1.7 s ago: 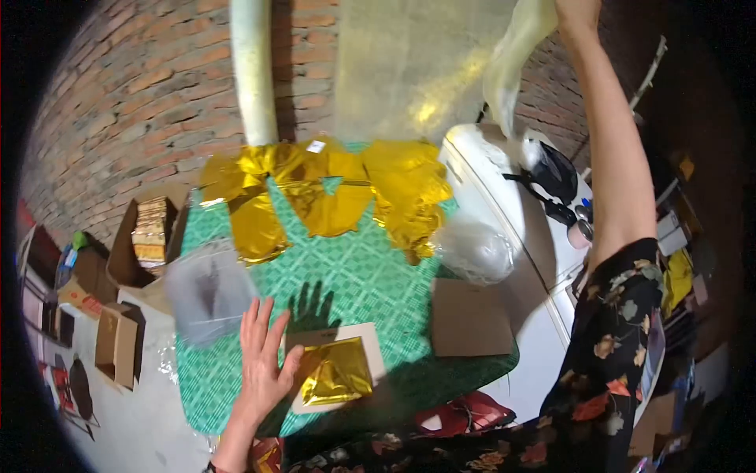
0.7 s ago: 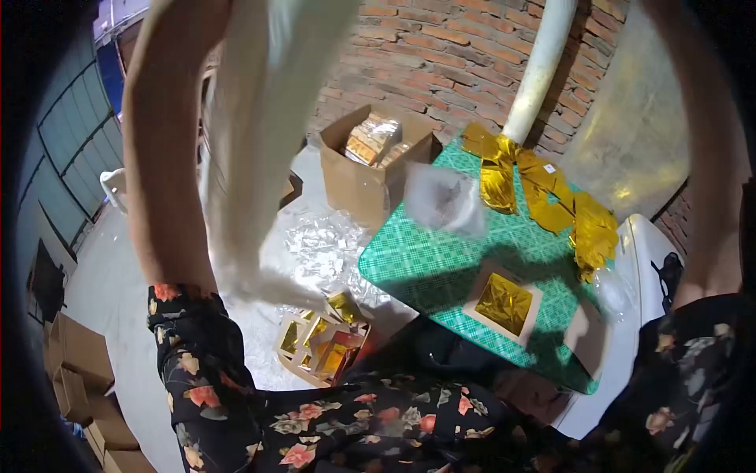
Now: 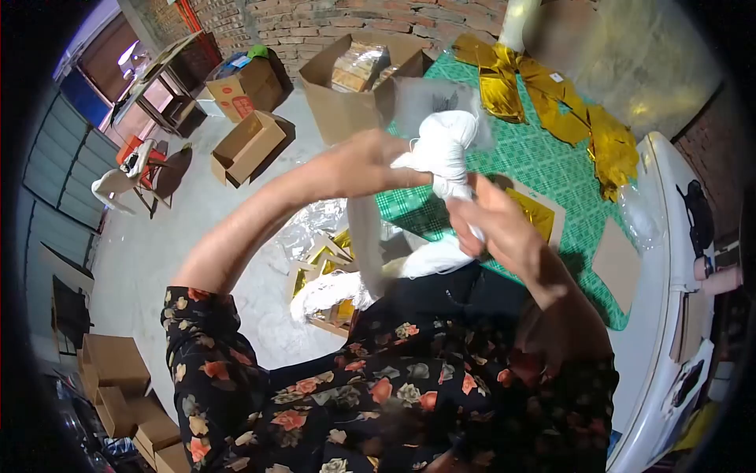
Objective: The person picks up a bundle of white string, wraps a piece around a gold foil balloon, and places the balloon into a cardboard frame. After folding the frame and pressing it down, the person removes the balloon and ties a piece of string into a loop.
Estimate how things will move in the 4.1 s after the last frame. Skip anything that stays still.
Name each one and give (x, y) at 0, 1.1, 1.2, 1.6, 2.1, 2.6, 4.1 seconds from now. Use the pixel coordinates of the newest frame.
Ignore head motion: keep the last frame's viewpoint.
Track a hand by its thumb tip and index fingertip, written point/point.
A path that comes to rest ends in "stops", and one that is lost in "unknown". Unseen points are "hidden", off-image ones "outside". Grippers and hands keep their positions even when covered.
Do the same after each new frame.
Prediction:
bundle of white string: (444, 171) (511, 282) (494, 290) (416, 307) (428, 298) (416, 296) (444, 287)
left hand: (418, 182)/(404, 170) (289, 154)/(287, 140) (280, 191)/(280, 181) (307, 296)/(304, 289) (412, 279)/(411, 274) (407, 279)/(406, 274) (433, 253)/(429, 253)
right hand: (450, 196)/(444, 192) (669, 371)/(672, 362) (644, 358)/(643, 350) (573, 350)/(574, 336) (491, 308)/(491, 302) (460, 297)/(461, 296) (445, 264)/(445, 260)

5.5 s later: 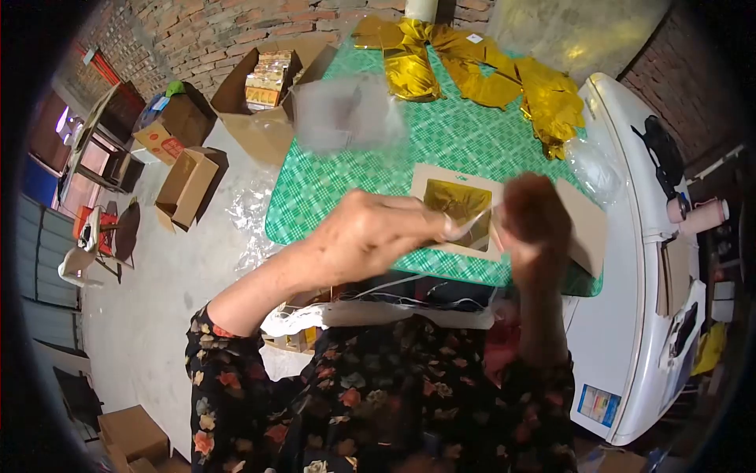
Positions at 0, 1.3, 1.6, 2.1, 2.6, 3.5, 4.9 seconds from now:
single piece of white string: (463, 227) (454, 227) (455, 226) (446, 222) (457, 231) (458, 227) (439, 258)
left hand: (423, 226)/(451, 216) (439, 230)/(456, 220) (441, 233)/(456, 219) (436, 229)/(449, 218) (447, 238)/(460, 227) (454, 241)/(471, 235) (435, 260)/(444, 258)
right hand: (464, 239)/(463, 227) (438, 233)/(432, 229) (456, 218)/(448, 221) (437, 253)/(432, 256) (458, 229)/(449, 231) (455, 243)/(455, 229) (438, 269)/(445, 266)

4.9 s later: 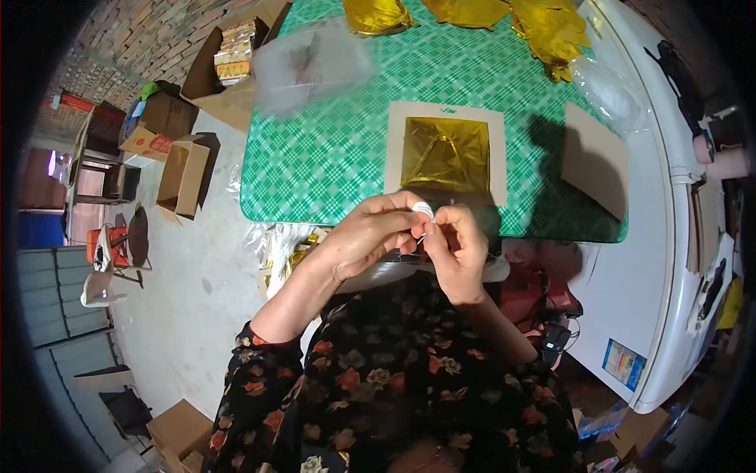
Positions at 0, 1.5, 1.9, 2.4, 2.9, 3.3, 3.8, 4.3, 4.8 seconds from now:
single piece of white string: (423, 213) (434, 220) (417, 223) (375, 177) (406, 189) (400, 184) (376, 131) (400, 106) hidden
folded gold foil balloon: (446, 155) (446, 155) (446, 155) (446, 155) (430, 153) (431, 156) stops
left hand: (416, 217)/(428, 213) (425, 223)/(431, 205) (408, 218)/(425, 220) (375, 179)/(384, 185) (397, 193)/(397, 194) (391, 187)/(393, 189) (368, 135)/(366, 138) (388, 107)/(383, 104) (409, 130)/(415, 120)
right hand: (424, 226)/(433, 221) (436, 221)/(440, 217) (412, 224)/(421, 211) (434, 155)/(431, 126) (430, 128)/(424, 109) (430, 130)/(425, 111) (432, 130)/(429, 112) (435, 128)/(434, 114) (446, 119)/(445, 112)

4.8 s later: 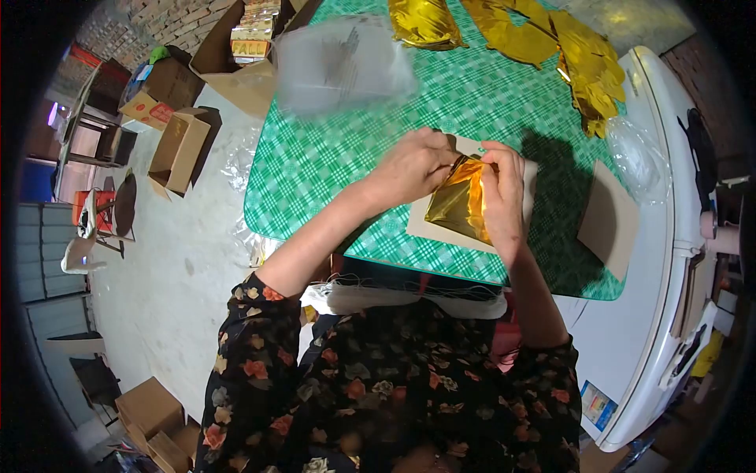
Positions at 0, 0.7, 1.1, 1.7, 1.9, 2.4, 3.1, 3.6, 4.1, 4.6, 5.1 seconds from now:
folded gold foil balloon: (464, 199) (464, 196) (467, 207) (479, 199) stops
left hand: (447, 169)/(455, 160) (421, 167)/(445, 156) (463, 203)/(476, 163) (468, 215)/(469, 160) (474, 219)/(480, 166) (495, 242)/(512, 186) (498, 241)/(513, 184) (503, 237)/(516, 180) (509, 234)/(517, 176) (510, 242)/(519, 175) (498, 249)/(526, 189)
right hand: (488, 166)/(489, 159) (488, 167)/(487, 155) (479, 169)/(480, 155) (530, 201)/(538, 173) (523, 226)/(536, 197) (530, 222)/(534, 193) (529, 218)/(533, 191) (527, 221)/(530, 195) (537, 216)/(540, 190) stops

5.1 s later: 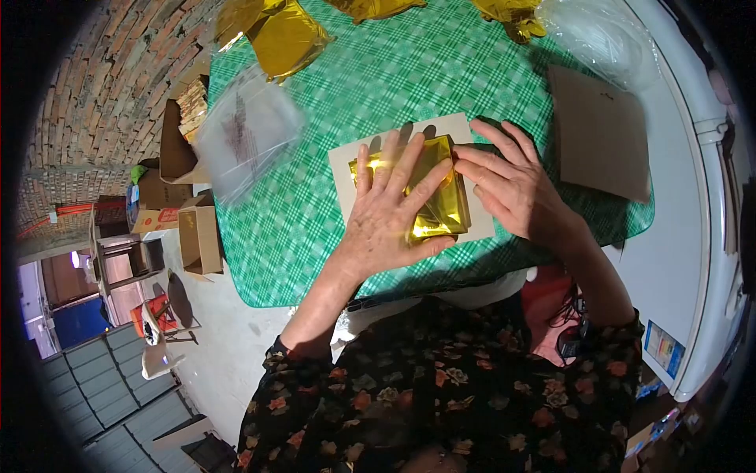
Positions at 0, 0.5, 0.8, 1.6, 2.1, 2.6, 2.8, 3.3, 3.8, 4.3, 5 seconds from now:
left hand: (453, 244)/(451, 164) (444, 238)/(445, 159) (443, 231)/(443, 156) (434, 220)/(447, 160) (431, 212)/(446, 160) unknown
right hand: (486, 190)/(463, 160) (472, 209)/(452, 177) (460, 195)/(451, 167) (465, 227)/(461, 193) (467, 222)/(466, 191) (461, 225)/(456, 205) (457, 222)/(458, 207) (447, 219)/(445, 205) (480, 179)/(473, 152) (472, 188)/(466, 159) (475, 203)/(471, 170)

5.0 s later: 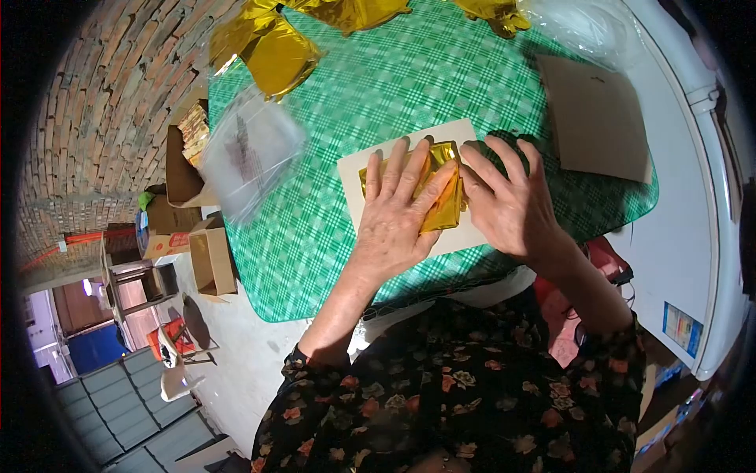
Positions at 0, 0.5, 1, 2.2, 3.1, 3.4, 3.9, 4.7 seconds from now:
folded gold foil balloon: (415, 189) (417, 195) (416, 194) (416, 201) (412, 198) (417, 198) (444, 256) (455, 255)
beige cardboard backing card: (417, 189) (413, 194) (412, 196) (411, 199) (413, 196) (415, 197) (439, 253) (452, 252)
left hand: (435, 221)/(454, 167) (470, 250)/(452, 167) (452, 218)/(444, 164) (421, 203)/(408, 140) (407, 211)/(385, 164) (410, 210)/(389, 163) (437, 264)/(420, 215) (442, 271)/(422, 220)
right hand: (478, 200)/(471, 168) (486, 216)/(475, 183) (442, 225)/(431, 162) (417, 203)/(430, 142) (423, 198)/(425, 146) (422, 199)/(429, 146) (465, 262)/(476, 217) (477, 276)/(478, 255)

